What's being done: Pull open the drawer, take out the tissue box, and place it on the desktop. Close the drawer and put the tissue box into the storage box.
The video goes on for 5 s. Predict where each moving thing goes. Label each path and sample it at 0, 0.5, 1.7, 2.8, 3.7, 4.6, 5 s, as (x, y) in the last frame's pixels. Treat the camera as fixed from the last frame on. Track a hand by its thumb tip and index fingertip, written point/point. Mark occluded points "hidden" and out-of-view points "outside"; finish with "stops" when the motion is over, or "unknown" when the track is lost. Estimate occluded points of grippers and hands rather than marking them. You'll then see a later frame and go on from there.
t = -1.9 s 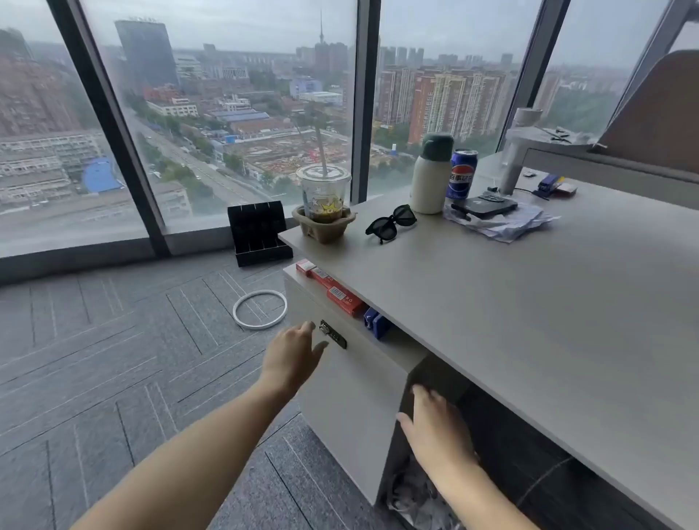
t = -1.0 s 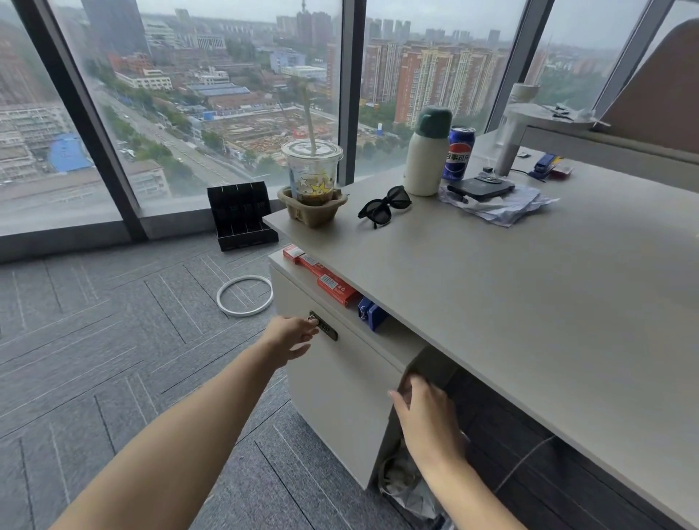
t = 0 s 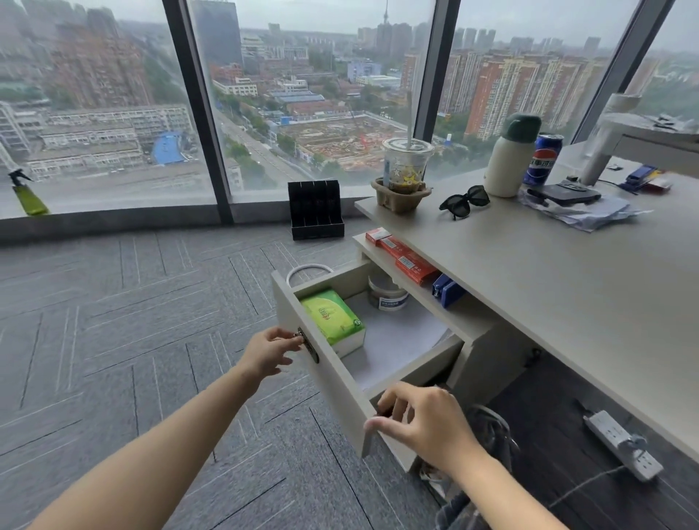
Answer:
beige drawer with lock: (355, 350) (361, 360) (361, 360) (361, 360) (361, 360) (367, 347) (388, 325)
green tissue pack: (332, 320) (332, 320) (363, 284) (579, 256) (577, 268) stops
left hand: (303, 338)/(298, 341) (337, 294)/(337, 274) (347, 305)/(355, 248) (539, 273)/(547, 205) (347, 317)/(338, 279) (356, 377)/(318, 321) (402, 352)/(364, 304)
right hand: (364, 425)/(383, 412) (351, 332)/(366, 321) (366, 314)/(389, 266) (584, 291)/(624, 228) (391, 321)/(394, 284) (382, 416)/(392, 407) (431, 381)/(466, 341)

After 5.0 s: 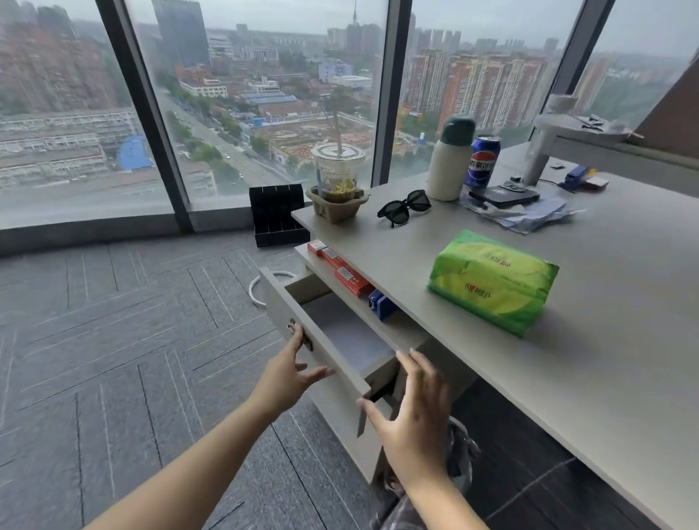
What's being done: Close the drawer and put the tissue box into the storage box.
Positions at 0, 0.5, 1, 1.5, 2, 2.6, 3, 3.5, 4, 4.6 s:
beige drawer with lock: (325, 341) (351, 325) (354, 324) (354, 324) (354, 324) hidden hidden hidden hidden hidden
green tissue pack: (491, 282) (491, 282) (491, 282) (491, 282) (492, 278) outside outside outside outside outside
left hand: (335, 371)/(299, 321) (370, 346)/(339, 305) (342, 332)/(332, 305) (433, 221)/(429, 184) (457, 300)/(475, 225) outside outside outside outside unknown
right hand: (359, 402)/(396, 356) (399, 381)/(420, 349) (378, 396)/(382, 365) (455, 268)/(464, 234) (495, 307)/(537, 248) outside outside outside outside unknown

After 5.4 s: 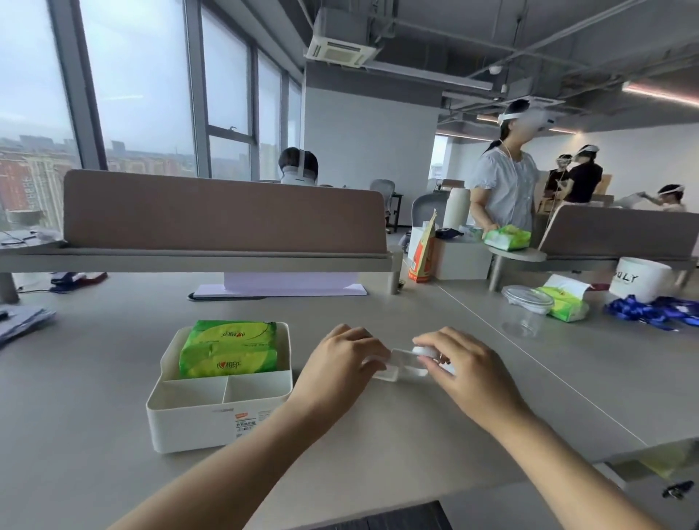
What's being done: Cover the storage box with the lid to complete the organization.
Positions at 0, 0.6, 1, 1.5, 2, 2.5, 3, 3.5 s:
white slotted lid: (400, 364) (371, 307) (285, 271) (239, 294) (242, 345) (242, 356) (242, 360) (245, 365)
left hand: (384, 360)/(390, 357) (369, 322)/(349, 253) (273, 320)/(188, 246) (202, 326)/(155, 267) (204, 361)/(181, 322) (201, 361)/(173, 324) (204, 345)/(191, 314) (204, 354)/(194, 324)
right hand: (422, 355)/(419, 345) (406, 280)/(405, 277) (345, 252)/(343, 249) (277, 295)/(288, 271) (277, 348)/(289, 336) (275, 357)/(290, 335) (250, 346)/(266, 316) (250, 351)/(267, 321)

